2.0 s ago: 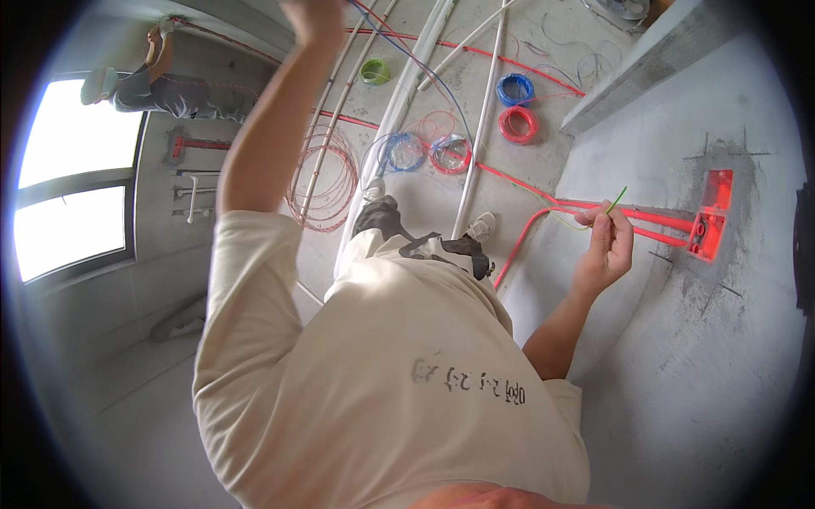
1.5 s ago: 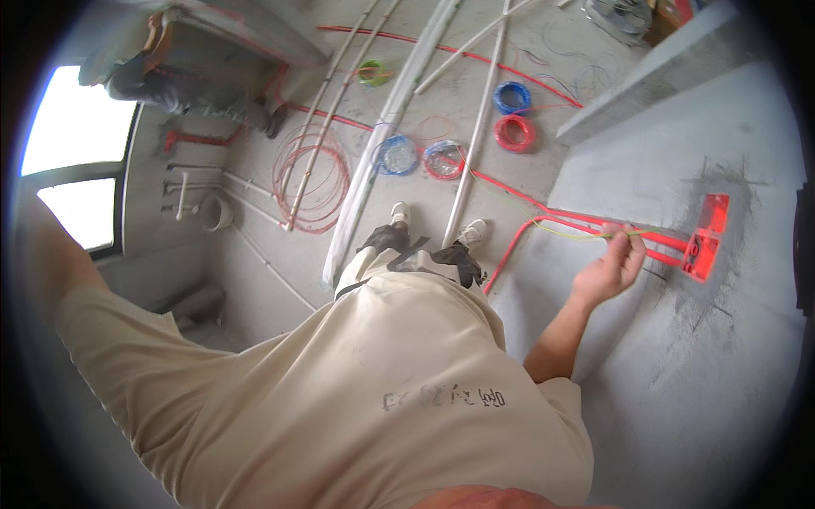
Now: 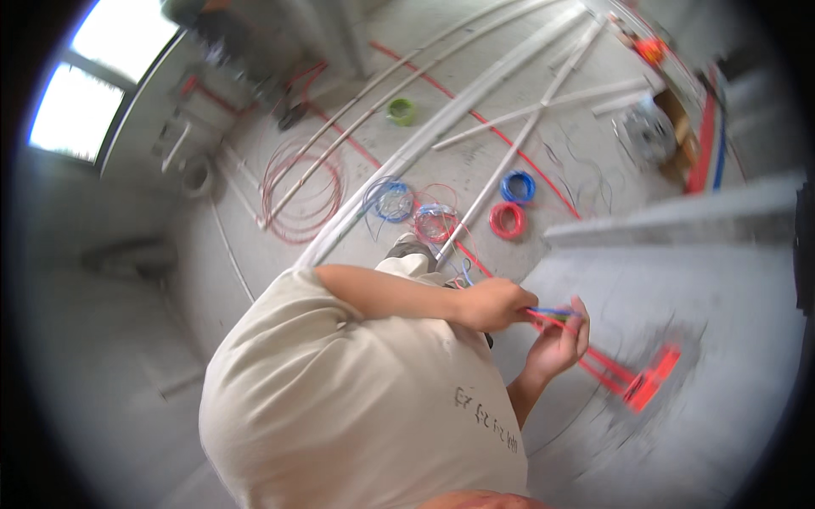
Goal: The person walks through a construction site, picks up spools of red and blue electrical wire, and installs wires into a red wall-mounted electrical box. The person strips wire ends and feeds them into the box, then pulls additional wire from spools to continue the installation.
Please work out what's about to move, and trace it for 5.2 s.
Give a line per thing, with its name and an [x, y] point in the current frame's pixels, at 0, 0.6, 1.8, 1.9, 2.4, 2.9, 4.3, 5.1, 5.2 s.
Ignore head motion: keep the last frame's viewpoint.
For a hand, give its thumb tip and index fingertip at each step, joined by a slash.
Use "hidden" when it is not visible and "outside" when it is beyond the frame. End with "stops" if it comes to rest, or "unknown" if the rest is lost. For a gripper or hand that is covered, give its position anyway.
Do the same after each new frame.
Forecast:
bundle of red, blue and yellow-green wires: [545, 316] [508, 192] [542, 199] [548, 214] [538, 219] [537, 222] [598, 263] [620, 316] [614, 321]
black wire-pulling cable: [640, 384] [640, 384] [640, 384] [640, 384] [640, 378] [638, 380] [628, 372] [637, 368] [633, 367]
left hand: [532, 322]/[525, 316] [487, 208]/[481, 208] [536, 217]/[534, 228] [537, 231]/[536, 240] [527, 233]/[525, 242] [525, 235]/[521, 242] [583, 270]/[573, 272] [614, 330]/[609, 328] [611, 333]/[606, 328]
right hand: [580, 317]/[574, 296] [562, 170]/[533, 164] [611, 353]/[620, 369] [615, 360]/[624, 379] [634, 363]/[639, 376] [636, 375]/[629, 375] [611, 366]/[613, 359] [618, 358]/[619, 352] [613, 354]/[616, 349]

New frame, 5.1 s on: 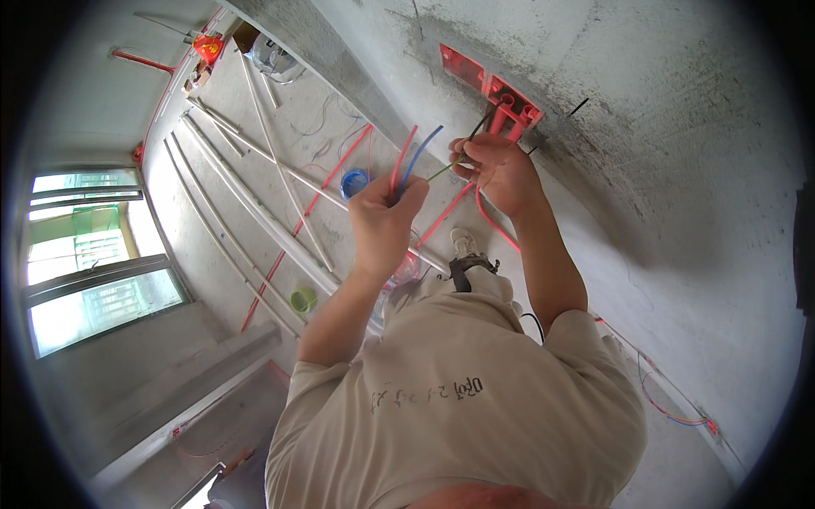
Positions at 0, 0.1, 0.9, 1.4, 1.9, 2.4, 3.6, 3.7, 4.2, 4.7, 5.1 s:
bundle of red, blue and yellow-green wires: [406, 171] [416, 174] [457, 180] [416, 177] [454, 186] [452, 182] [447, 178] [441, 179] [447, 176] [446, 194] [447, 199]
left hand: [419, 186]/[420, 189] [424, 189]/[421, 192] [444, 193]/[448, 174] [414, 196]/[422, 192] [442, 194]/[443, 182] [446, 187]/[448, 181] [444, 185]/[449, 171] [441, 186]/[449, 172] [443, 188]/[445, 170] [447, 186]/[444, 185] [447, 185]/[443, 181]
right hand: [473, 146]/[466, 145] [471, 151]/[463, 148] [456, 160]/[447, 148] [458, 162]/[445, 152] [467, 161]/[452, 167] [463, 158]/[459, 166] [460, 156]/[450, 165] [459, 156]/[448, 164] [456, 158]/[448, 167] [463, 156]/[451, 164] [466, 160]/[451, 163]

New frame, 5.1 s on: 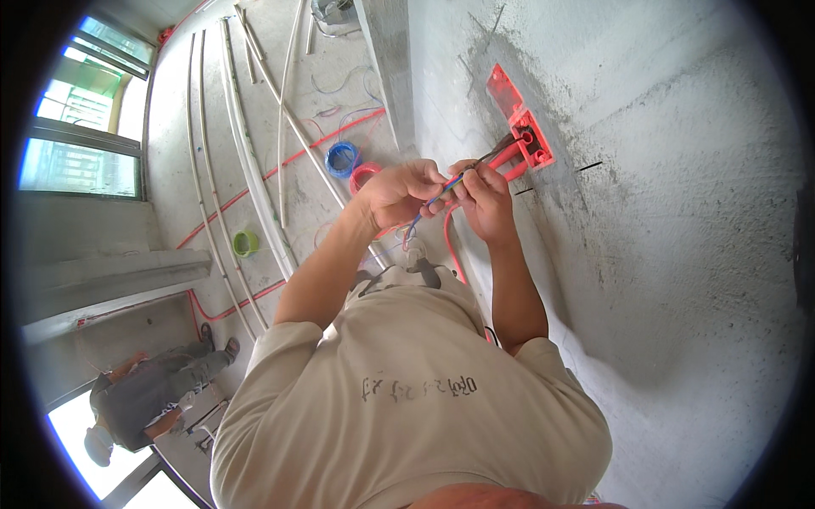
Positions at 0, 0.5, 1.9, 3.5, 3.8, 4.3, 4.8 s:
bundle of red, blue and yellow-green wires: [434, 199] [440, 197] [423, 202] [404, 259] [448, 181] stops
black wire-pulling cable: [497, 151] [496, 151] [525, 147] [488, 154] [486, 158] [491, 155] [490, 151]
blue electrical tape roll: hidden hidden hidden [444, 206] [443, 205] [462, 220] [460, 215]
left hand: [440, 186]/[438, 180] [447, 187]/[448, 186] [349, 327]/[357, 318] [445, 196]/[450, 193] [447, 197]/[450, 191] [442, 207]/[457, 191] [447, 204]/[455, 187]
right hand: [467, 172]/[452, 169] [460, 174]/[453, 175] [500, 151]/[493, 158] [457, 175]/[445, 180] [464, 208]/[464, 194] [472, 214]/[470, 193] [484, 228]/[511, 190]

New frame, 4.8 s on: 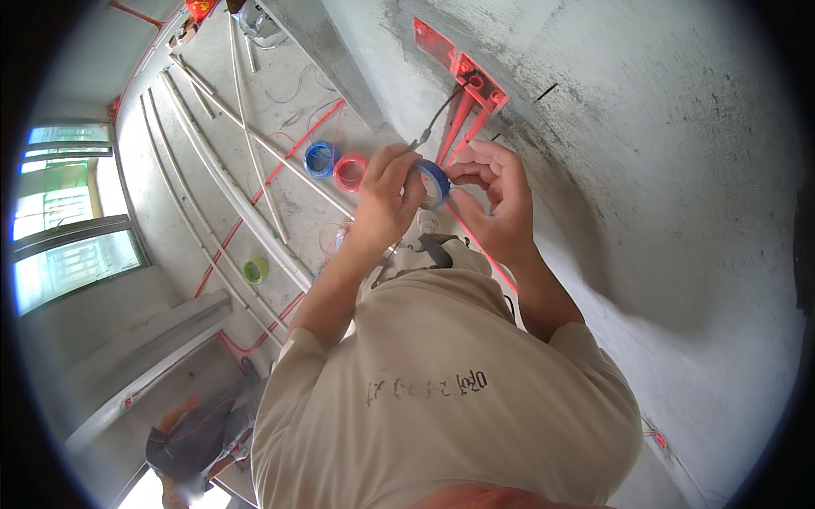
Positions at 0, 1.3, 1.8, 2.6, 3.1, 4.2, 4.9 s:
bundle of red, blue and yellow-green wires: [407, 153] [408, 161] [400, 158] [408, 154] [361, 215] [355, 204] [413, 158]
black wire-pulling cable: [442, 109] [441, 113] [443, 109] [451, 105] [448, 99] [462, 89] [445, 113]
blue electrical tape roll: [429, 186] [435, 181] [432, 158] [428, 168] [385, 124] [398, 136] [418, 138]
left hand: [414, 178]/[416, 158] [412, 176]/[416, 162] [400, 166]/[410, 149] [416, 159]/[414, 155] [401, 150]/[401, 152] [416, 152]/[407, 153] [427, 154]/[408, 153]
right hand: [458, 192]/[473, 143] [456, 179]/[458, 172] [432, 146]/[427, 138] [431, 152]/[419, 112] [398, 134]/[395, 118] [383, 122]/[383, 103] [449, 139]/[437, 113]

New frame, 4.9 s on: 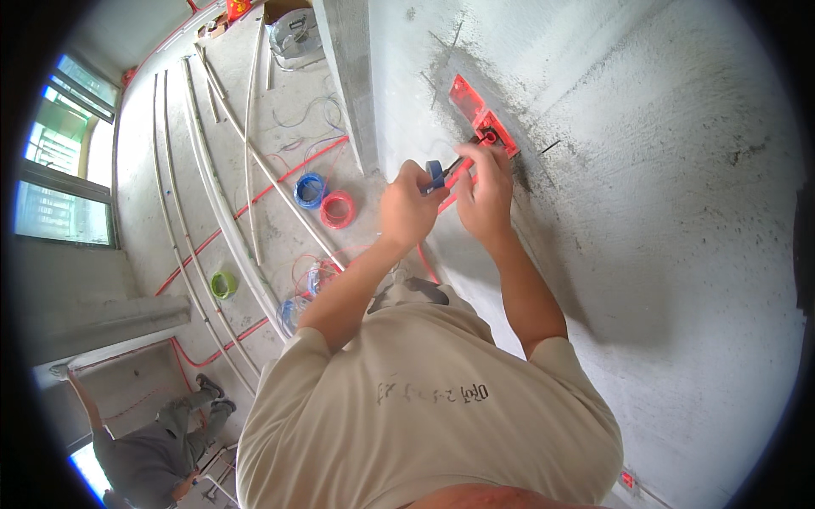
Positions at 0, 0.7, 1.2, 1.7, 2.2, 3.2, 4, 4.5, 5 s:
bundle of red, blue and yellow-green wires: [427, 191] [427, 186] [366, 244] [362, 237] [434, 187] [359, 247] [424, 212] [420, 202] [439, 223]
black wire-pulling cable: [461, 158] [468, 153] [481, 143] [482, 139] [473, 155] [473, 148] [463, 164] [456, 158] [490, 160]
blue electrical tape roll: [434, 174] [444, 191] [412, 163] [417, 173] [438, 211] [407, 182] [427, 228] [430, 219] [376, 295]
left hand: [439, 189]/[423, 186] [436, 185]/[426, 184] [420, 193]/[418, 192] [423, 192]/[417, 185] [420, 193]/[416, 191] [417, 202]/[408, 199] [443, 239]/[429, 202] [423, 219]/[422, 213] [370, 271]/[381, 275]
right hand: [462, 179]/[457, 155] [459, 210]/[463, 179] [406, 176]/[410, 132] [431, 169]/[423, 144] [438, 230]/[445, 180] [439, 192]/[441, 159] [427, 220]/[425, 218] [428, 224]/[431, 230] [383, 301]/[377, 290]

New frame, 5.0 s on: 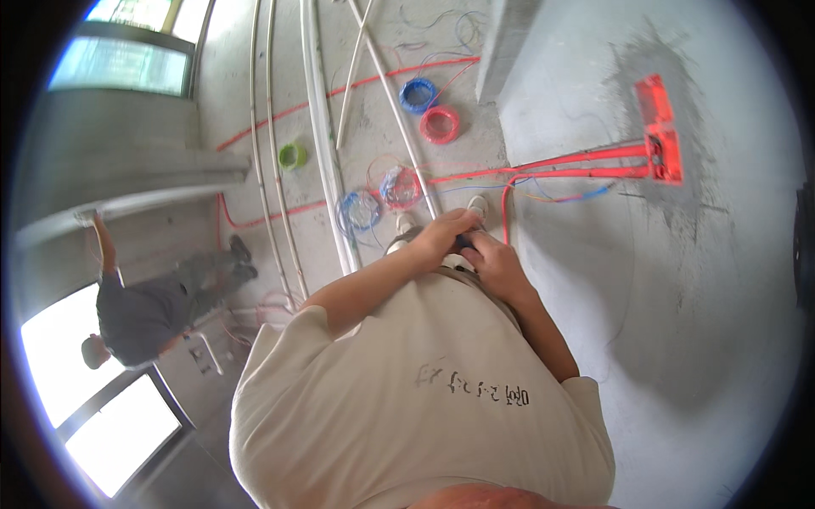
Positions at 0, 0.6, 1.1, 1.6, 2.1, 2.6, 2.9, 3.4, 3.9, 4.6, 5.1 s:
bundle of red, blue and yellow-green wires: [560, 197] [524, 197] [467, 148] [531, 196] [551, 212] [404, 124] [213, 156] [306, 284] [352, 335] [278, 242] [256, 204]
black wire-pulling cable: [637, 167] [650, 177] [656, 162] [663, 140] [660, 163] [673, 159] [677, 142] [682, 149] [670, 156] [663, 154] hidden
blue electrical tape roll: [465, 238] [357, 304] hidden hidden hidden hidden hidden hidden hidden hidden hidden
left hand: [470, 211]/[478, 219] [361, 293]/[363, 295] [354, 269]/[362, 261] [359, 267]/[356, 265] [510, 236]/[522, 212] [191, 186]/[195, 185] [76, 236]/[88, 240] [70, 208]/[71, 188] [59, 214]/[73, 200] [83, 241]/[88, 224] [101, 243]/[109, 231]
right hand: [471, 249]/[469, 233] [584, 211]/[583, 191] [633, 140]/[623, 116] [667, 194]/[660, 160] [620, 212]/[616, 200] [736, 186]/[739, 160] [737, 153]/[739, 143] [708, 180]/[713, 173] [686, 190]/[689, 180] [666, 178]/[666, 167] [666, 169]/[670, 163]

